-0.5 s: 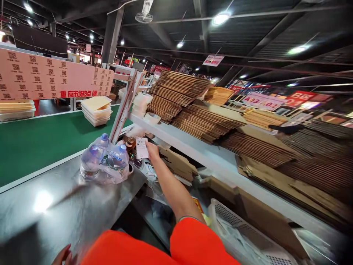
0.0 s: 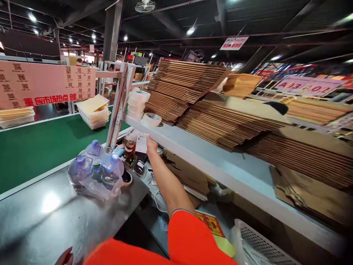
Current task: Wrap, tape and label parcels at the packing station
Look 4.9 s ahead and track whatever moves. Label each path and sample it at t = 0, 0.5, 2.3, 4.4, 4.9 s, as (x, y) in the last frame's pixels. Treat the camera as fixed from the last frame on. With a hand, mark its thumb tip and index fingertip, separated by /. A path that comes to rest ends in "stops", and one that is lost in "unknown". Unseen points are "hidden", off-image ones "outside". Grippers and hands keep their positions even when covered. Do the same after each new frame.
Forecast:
yellow tape dispenser with tape roll: (126, 177) (126, 177) (126, 177) (113, 146) (111, 149)
clear plastic bag: (100, 185) (100, 185) (100, 181) (82, 215) (82, 215)

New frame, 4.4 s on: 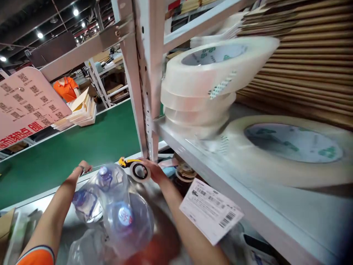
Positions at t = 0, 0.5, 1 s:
yellow tape dispenser with tape roll: (138, 170) (137, 173) outside
left hand: (93, 166)/(91, 170) (78, 196)/(83, 184) (80, 198)/(81, 183)
right hand: (141, 162)/(140, 160) (140, 164)/(137, 165) outside

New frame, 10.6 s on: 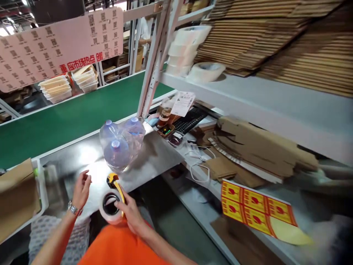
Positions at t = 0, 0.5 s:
yellow tape dispenser with tape roll: (113, 203) (100, 182)
left hand: (91, 176)/(90, 172) (74, 186)/(73, 183)
right hand: (116, 204)/(114, 186) (100, 180)/(94, 169)

